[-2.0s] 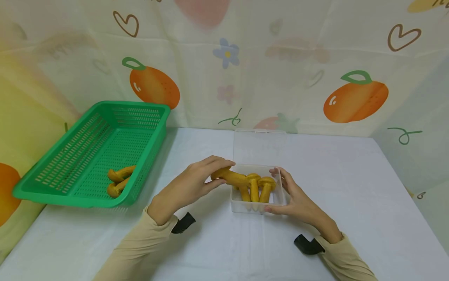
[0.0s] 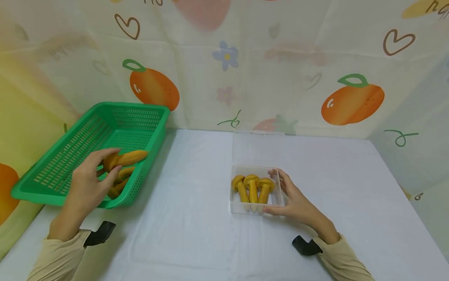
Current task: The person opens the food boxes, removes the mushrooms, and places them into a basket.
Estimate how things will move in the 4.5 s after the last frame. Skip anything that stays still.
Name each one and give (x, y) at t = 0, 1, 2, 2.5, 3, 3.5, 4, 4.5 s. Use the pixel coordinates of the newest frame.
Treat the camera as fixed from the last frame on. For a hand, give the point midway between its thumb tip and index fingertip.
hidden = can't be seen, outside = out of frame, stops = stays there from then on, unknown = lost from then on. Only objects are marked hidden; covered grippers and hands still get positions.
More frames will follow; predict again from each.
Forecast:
yellow mushroom: (126, 159) (104, 162) (104, 162) (113, 163) stops
left hand: (116, 160) (96, 161) (96, 160) (102, 166) (107, 163) (124, 161) (148, 161) (172, 164)

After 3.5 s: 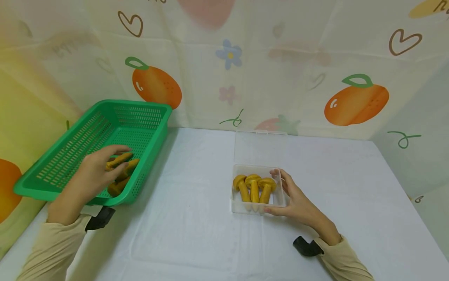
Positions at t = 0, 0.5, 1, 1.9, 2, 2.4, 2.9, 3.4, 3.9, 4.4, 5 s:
left hand: (126, 159) (150, 159) (174, 163) (211, 170) (216, 170) (233, 173) (249, 179) (259, 182) (264, 181) (264, 185) (263, 190)

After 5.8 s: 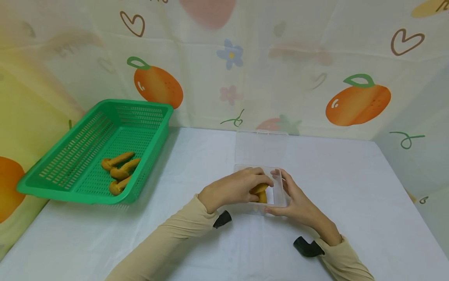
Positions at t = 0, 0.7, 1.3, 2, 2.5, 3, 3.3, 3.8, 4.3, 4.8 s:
yellow mushroom: (262, 191) (259, 189) (253, 194) (241, 185) (219, 167) (191, 147) (178, 140) (158, 128) (144, 123) (142, 135)
left hand: (261, 193) (253, 184) (247, 198) (232, 190) (210, 172) (183, 154) (170, 147) (151, 134) (138, 130) (137, 139)

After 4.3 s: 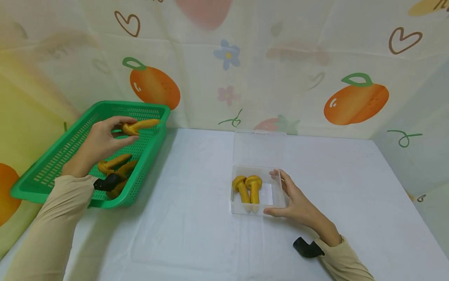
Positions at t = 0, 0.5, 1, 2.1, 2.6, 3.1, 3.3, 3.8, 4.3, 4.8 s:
yellow mushroom: (140, 126) (138, 137) (136, 145) (134, 154) stops
left hand: (135, 131) (134, 141) (132, 147) (135, 141) (153, 137) (179, 145) (189, 149) (211, 162) (228, 170) (243, 177)

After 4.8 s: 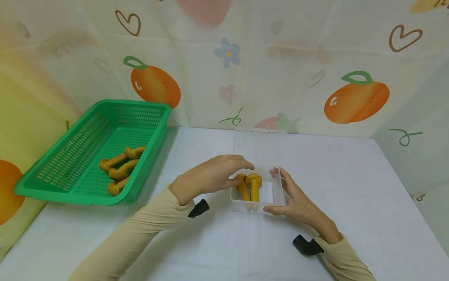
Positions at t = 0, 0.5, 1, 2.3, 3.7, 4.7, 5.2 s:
yellow mushroom: (255, 188) (255, 188) (255, 188) (255, 190) (248, 193) (246, 187) (228, 170)
left hand: (243, 175) (250, 180) (251, 181) (253, 188) (243, 198) (236, 188) (219, 172)

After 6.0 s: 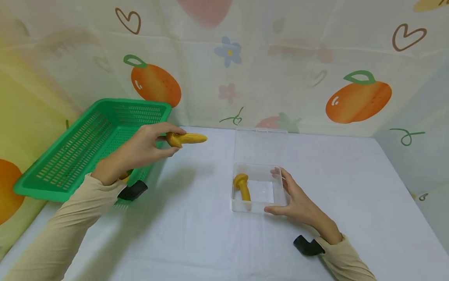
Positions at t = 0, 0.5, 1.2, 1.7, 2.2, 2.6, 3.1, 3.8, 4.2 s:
yellow mushroom: (187, 139) (165, 129) (144, 122) (139, 132) (138, 140) (139, 141) (145, 128) stops
left hand: (178, 143) (158, 133) (138, 126) (134, 135) (135, 142) (134, 141) (135, 138) (138, 132) (152, 130)

